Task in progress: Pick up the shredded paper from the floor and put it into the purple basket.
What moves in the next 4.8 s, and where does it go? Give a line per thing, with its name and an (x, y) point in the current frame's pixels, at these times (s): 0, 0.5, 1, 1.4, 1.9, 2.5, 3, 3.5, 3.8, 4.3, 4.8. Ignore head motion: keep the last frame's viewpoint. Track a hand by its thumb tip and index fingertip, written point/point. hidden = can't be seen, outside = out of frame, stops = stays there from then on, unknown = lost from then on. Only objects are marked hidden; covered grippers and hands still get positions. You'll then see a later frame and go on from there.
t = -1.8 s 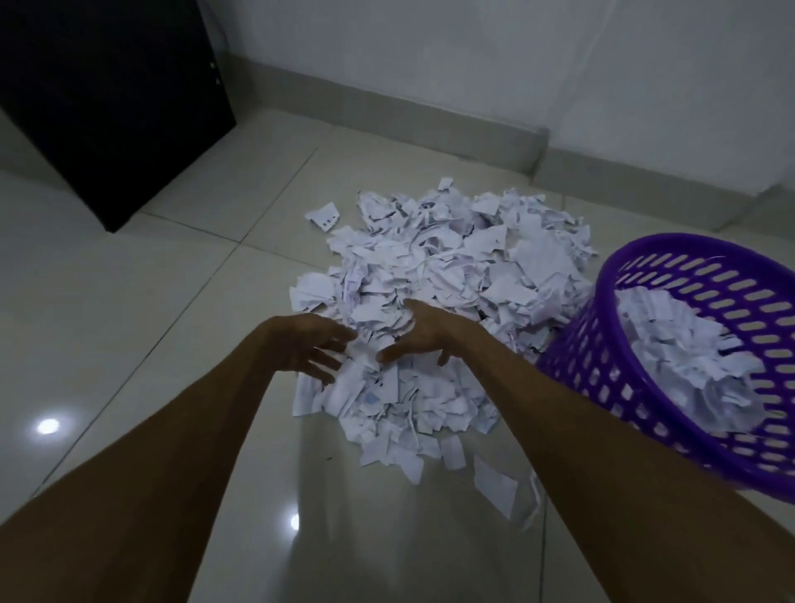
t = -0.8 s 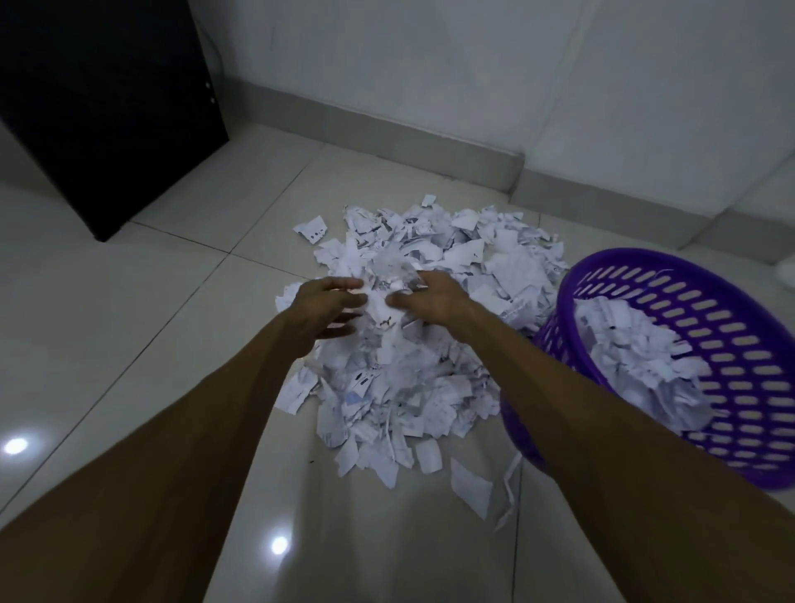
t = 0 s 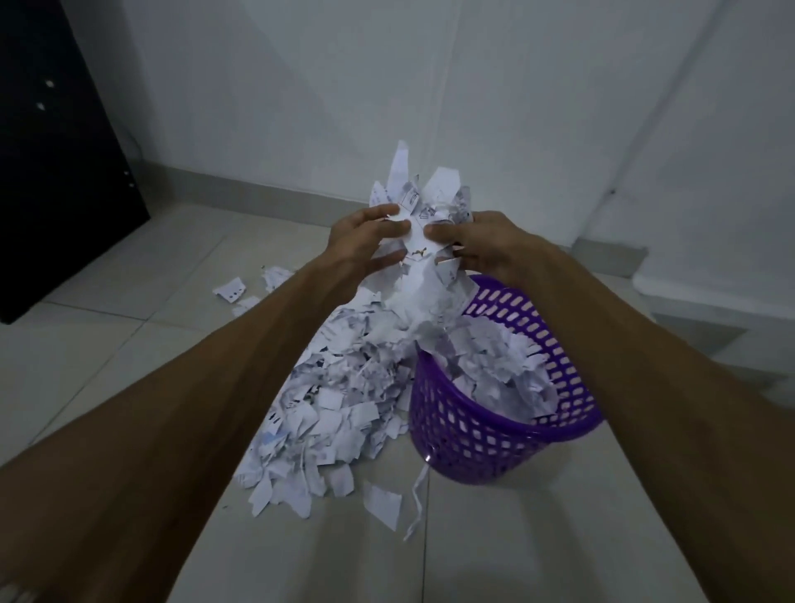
handful of shredded white paper: (420, 236) (485, 284) (502, 299) (490, 328) (487, 370) (487, 370) (487, 370) (487, 370) hidden hidden hidden
left hand: (409, 227)/(403, 213) (470, 280)/(471, 270) (472, 281)/(477, 286) (469, 288)/(466, 295) (440, 284)/(443, 288) (434, 294)/(420, 312) (476, 297)/(461, 288) (441, 301)/(438, 279) stops
right hand: (424, 234)/(430, 233) (491, 287)/(491, 285) (501, 304)/(503, 299) (498, 330)/(505, 319) (470, 329)/(462, 317) (476, 365)/(469, 351) (502, 326)/(492, 322) (492, 303)/(480, 311) (462, 343)/(455, 369) (440, 346)/(460, 369) (453, 339)/(455, 360)

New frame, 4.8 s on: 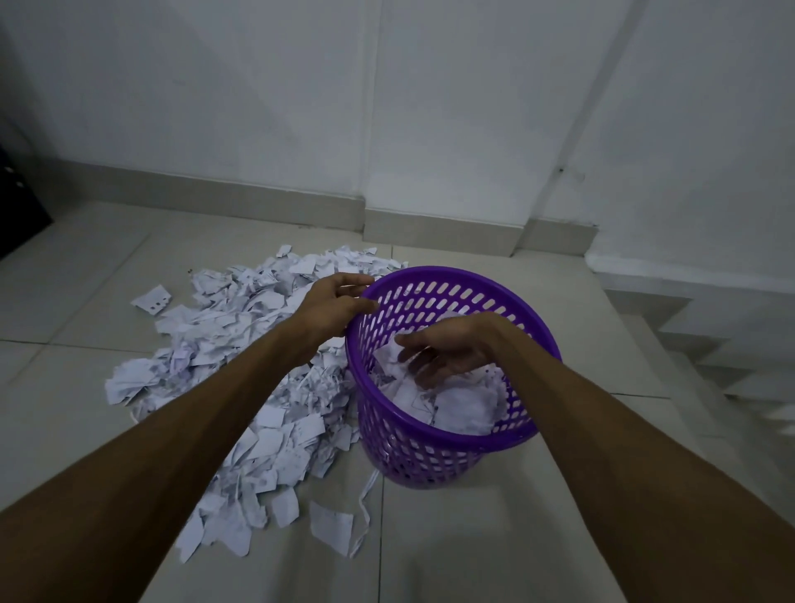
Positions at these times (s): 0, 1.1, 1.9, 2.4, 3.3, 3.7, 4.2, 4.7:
handful of shredded white paper: hidden hidden (259, 347) (248, 316) (399, 273) (427, 368) stops
left hand: (376, 303)/(373, 281) (225, 326)/(229, 319) (248, 362)/(253, 348) (225, 309)/(228, 294) (387, 269)/(398, 266) (385, 286)/(392, 286) (335, 266)/(340, 271) (343, 292)/(348, 298)
right hand: (397, 343)/(403, 363) (245, 302)/(271, 299) (258, 360)/(267, 330) (238, 318)/(246, 303) (382, 279)/(401, 263) (426, 331)/(426, 305) (408, 292)/(403, 287) (365, 309)/(368, 320)

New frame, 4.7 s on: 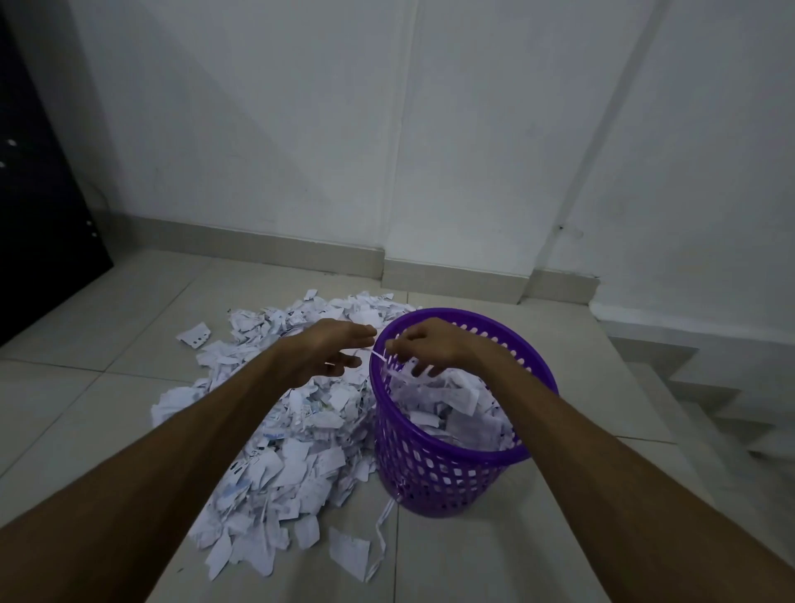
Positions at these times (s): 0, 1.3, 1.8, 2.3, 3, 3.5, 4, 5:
handful of shredded white paper: hidden hidden hidden hidden (268, 459) (268, 443) (265, 370) (441, 362)
left hand: (371, 328)/(374, 333) (378, 358)/(376, 373) (340, 346)/(345, 352) (266, 384)/(270, 392) (259, 454)/(256, 461) (255, 435)/(255, 445) (266, 359)/(267, 362) (427, 334)/(416, 339)
right hand: (389, 343)/(390, 353) (437, 406)/(456, 404) (369, 297)/(383, 317) (290, 399)/(312, 404) (266, 449)/(335, 429) (266, 439)/(282, 431) (277, 359)/(280, 365) (435, 358)/(439, 364)

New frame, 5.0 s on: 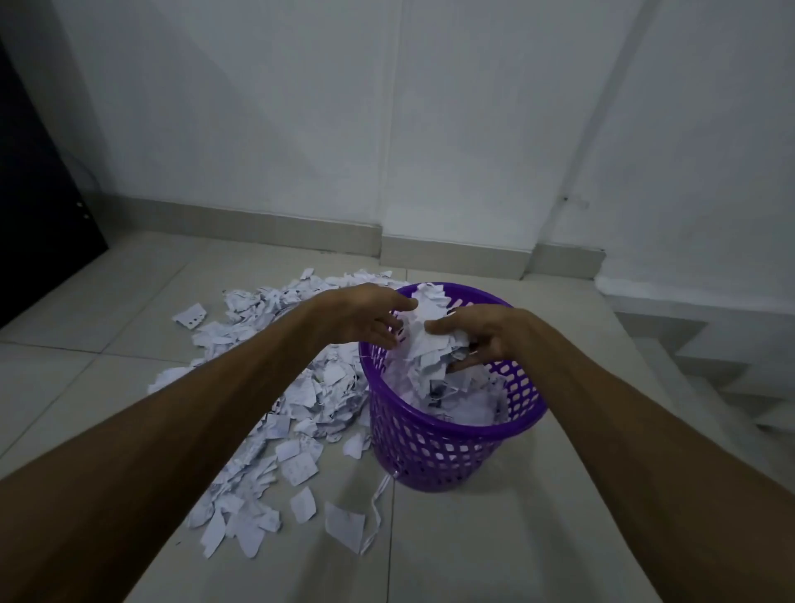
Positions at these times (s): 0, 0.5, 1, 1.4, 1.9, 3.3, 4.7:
handful of shredded white paper: (429, 336) (432, 390) (432, 390) (432, 390) (432, 390) hidden hidden
handful of shredded white paper: hidden hidden hidden hidden hidden (267, 367) (431, 315)
left hand: (416, 309)/(407, 314) (378, 306)/(380, 295) (374, 316)/(378, 299) (375, 313)/(376, 300) (293, 297)/(301, 301) (242, 333)/(268, 358) (415, 307)/(422, 295)
right hand: (425, 333)/(431, 340) (425, 324)/(420, 330) (399, 335)/(390, 379) (399, 337)/(404, 360) (338, 255)/(331, 273) (253, 380)/(262, 355) (423, 312)/(420, 309)

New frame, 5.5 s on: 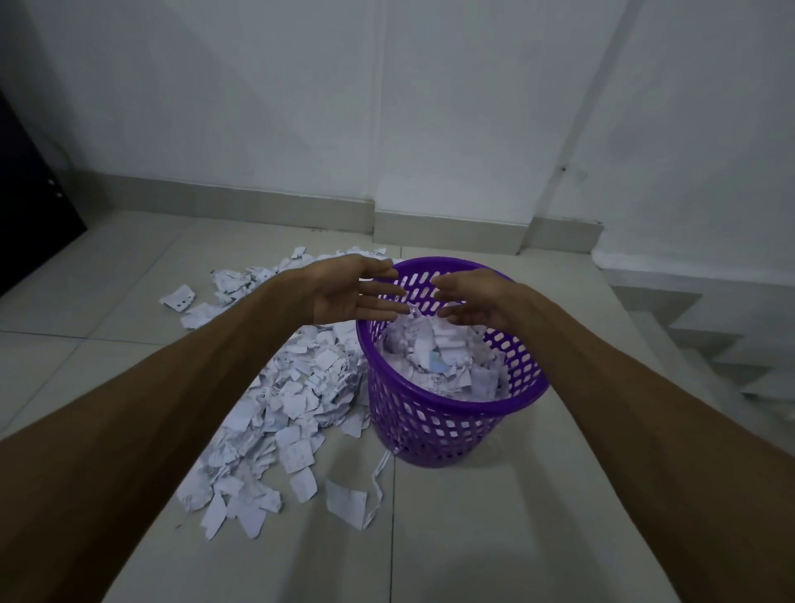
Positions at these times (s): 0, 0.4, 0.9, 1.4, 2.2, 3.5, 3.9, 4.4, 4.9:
handful of shredded white paper: hidden hidden hidden (264, 380) (254, 369) (373, 238) (452, 276) (469, 320) (438, 343)
left hand: (393, 270)/(403, 281) (294, 270)/(309, 273) (254, 331)/(258, 341) (271, 368)/(268, 375) (269, 342)/(277, 347) (376, 241)/(379, 241) (427, 278)/(436, 290) (395, 284)/(410, 299) (394, 278)/(400, 295)
right hand: (433, 284)/(435, 290) (329, 249)/(327, 256) (289, 350)/(318, 349) (278, 354)/(307, 376) (275, 359)/(287, 353) (389, 249)/(380, 257) (452, 291)/(450, 300) (458, 275)/(488, 299) (464, 252)/(447, 281)

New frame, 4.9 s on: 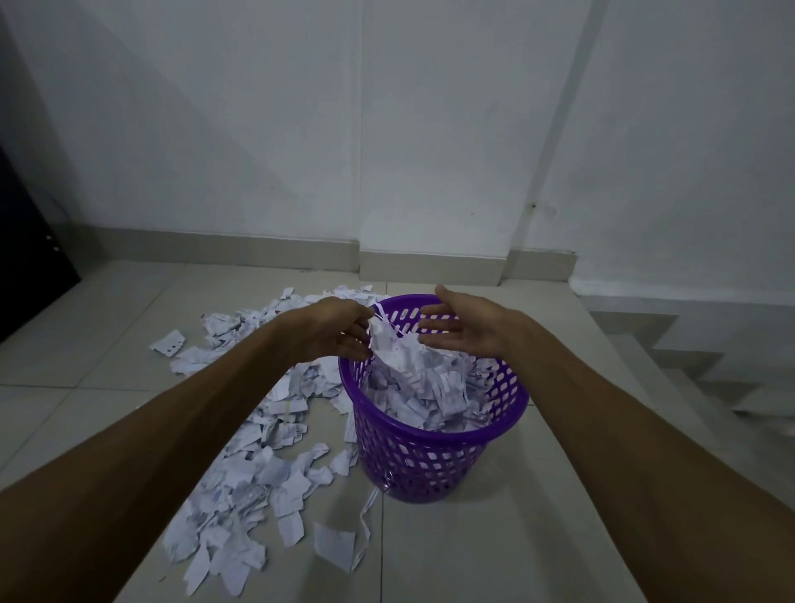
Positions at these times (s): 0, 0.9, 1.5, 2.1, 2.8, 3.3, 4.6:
left hand: (371, 317)/(378, 333) (352, 334)/(357, 329) (354, 333)/(360, 330) (352, 334)/(364, 324) (353, 332)/(364, 326) (353, 330)/(362, 330) (289, 311)/(296, 321)
right hand: (435, 291)/(422, 317) (429, 320)/(419, 357) (406, 335)/(407, 369) (375, 327)/(379, 329) (398, 351)/(397, 356) (391, 415)/(389, 427) (320, 287)/(327, 298)

